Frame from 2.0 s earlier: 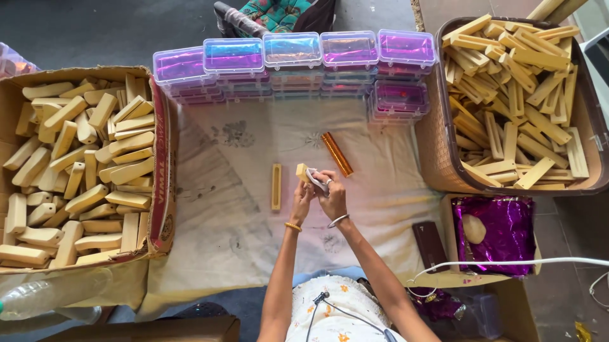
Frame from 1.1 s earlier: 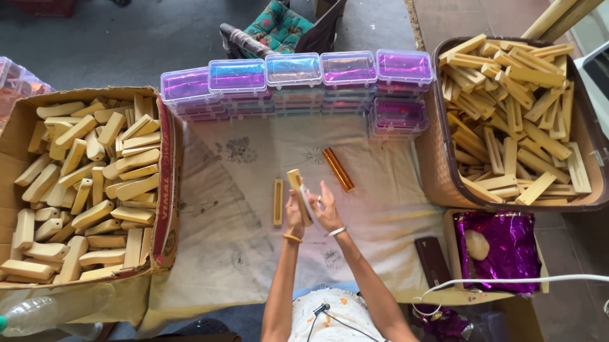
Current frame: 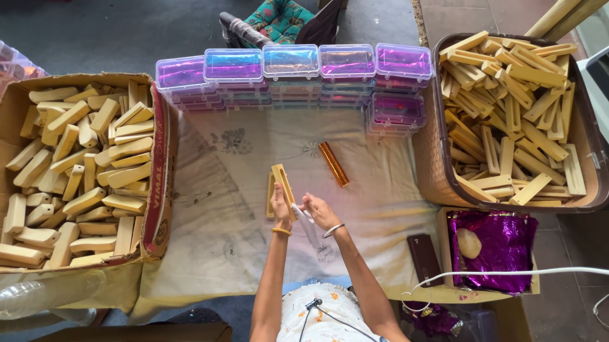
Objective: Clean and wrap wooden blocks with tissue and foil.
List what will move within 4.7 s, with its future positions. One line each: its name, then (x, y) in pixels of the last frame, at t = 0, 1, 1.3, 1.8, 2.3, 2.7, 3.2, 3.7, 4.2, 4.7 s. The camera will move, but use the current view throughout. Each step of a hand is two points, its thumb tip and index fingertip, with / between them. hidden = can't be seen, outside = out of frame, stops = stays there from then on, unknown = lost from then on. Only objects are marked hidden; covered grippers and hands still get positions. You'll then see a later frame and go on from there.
slotted wooden block: (284, 188) (293, 193) (301, 196) (288, 195) (308, 196) (304, 199) (294, 200) (290, 212) (305, 203) (306, 211)
white tissue: (305, 219) (307, 209) (311, 196) (300, 214) (299, 186) (317, 188) (323, 186) (322, 192) (328, 178) (316, 202)
left hand: (276, 183)/(288, 182) (287, 186)/(299, 189) (297, 189)/(305, 188) (280, 189)/(294, 194) (300, 194)/(310, 186) (297, 192)/(311, 194) (296, 195)/(297, 191) (294, 207)/(293, 205) (304, 210)/(306, 207) (308, 212)/(311, 208)
right hand: (307, 197)/(303, 197) (311, 197)/(307, 198) (311, 195)/(311, 197) (301, 222)/(297, 201) (290, 210)/(297, 182) (321, 186)/(325, 173) (324, 189)/(332, 183) (326, 201)/(327, 185) (326, 191)/(329, 189) (317, 196)/(317, 194)

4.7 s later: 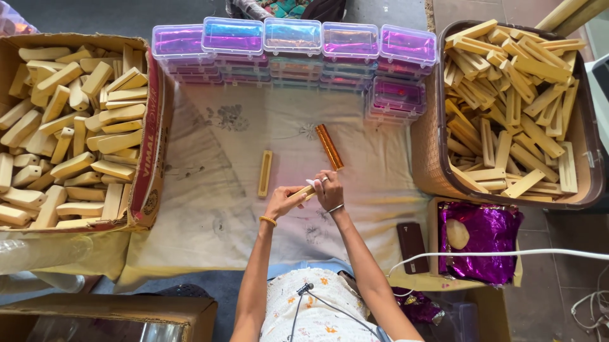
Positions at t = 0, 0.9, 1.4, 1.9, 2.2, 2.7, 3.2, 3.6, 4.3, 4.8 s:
slotted wooden block: (303, 193) (304, 215) (303, 222) (306, 224) (303, 213) (298, 190) (299, 181) (293, 181) (290, 185) (295, 185)
white tissue: (313, 184) (322, 214) (321, 218) (323, 220) (325, 216) (307, 184) (319, 180) (301, 178) (298, 187) (301, 200)
right hand: (315, 179)/(315, 177) (319, 199)/(323, 205) (318, 204)/(322, 210) (320, 206)/(324, 210) (321, 194)/(320, 198) (315, 177)/(316, 179) (320, 173)/(324, 175) (300, 179)/(298, 176) (301, 190)/(300, 180) (302, 195)/(304, 187)

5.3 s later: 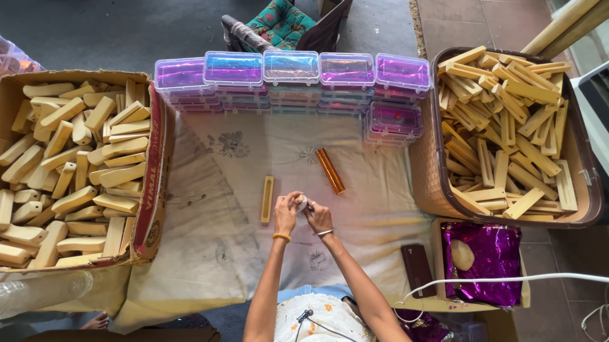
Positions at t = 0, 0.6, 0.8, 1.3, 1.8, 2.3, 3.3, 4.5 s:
slotted wooden block: (299, 200) (294, 203) (306, 202) (291, 216) (289, 218) (312, 211) (302, 210) (306, 212)
white tissue: (303, 206) (304, 210) (297, 195) (307, 202) (301, 213) (298, 204) (329, 215) (306, 204)
left hand: (297, 199)/(299, 193) (296, 200)/(290, 191) (296, 197)/(284, 188) (285, 210)/(275, 209) (283, 204)/(277, 209) (288, 200)/(294, 206) (299, 204)/(299, 204) (301, 203)/(305, 209)

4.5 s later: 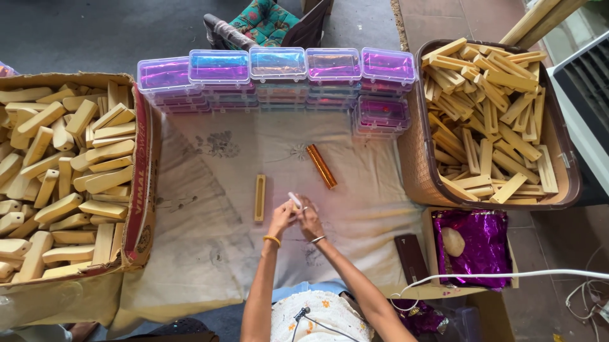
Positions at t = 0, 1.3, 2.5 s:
white tissue: (296, 200) (303, 208) (320, 209)
left hand: (291, 200)/(295, 205) (275, 191)/(277, 195) (281, 196)/(287, 192)
right hand: (301, 209)/(300, 198) (304, 209)/(304, 205) (328, 194)/(317, 199)

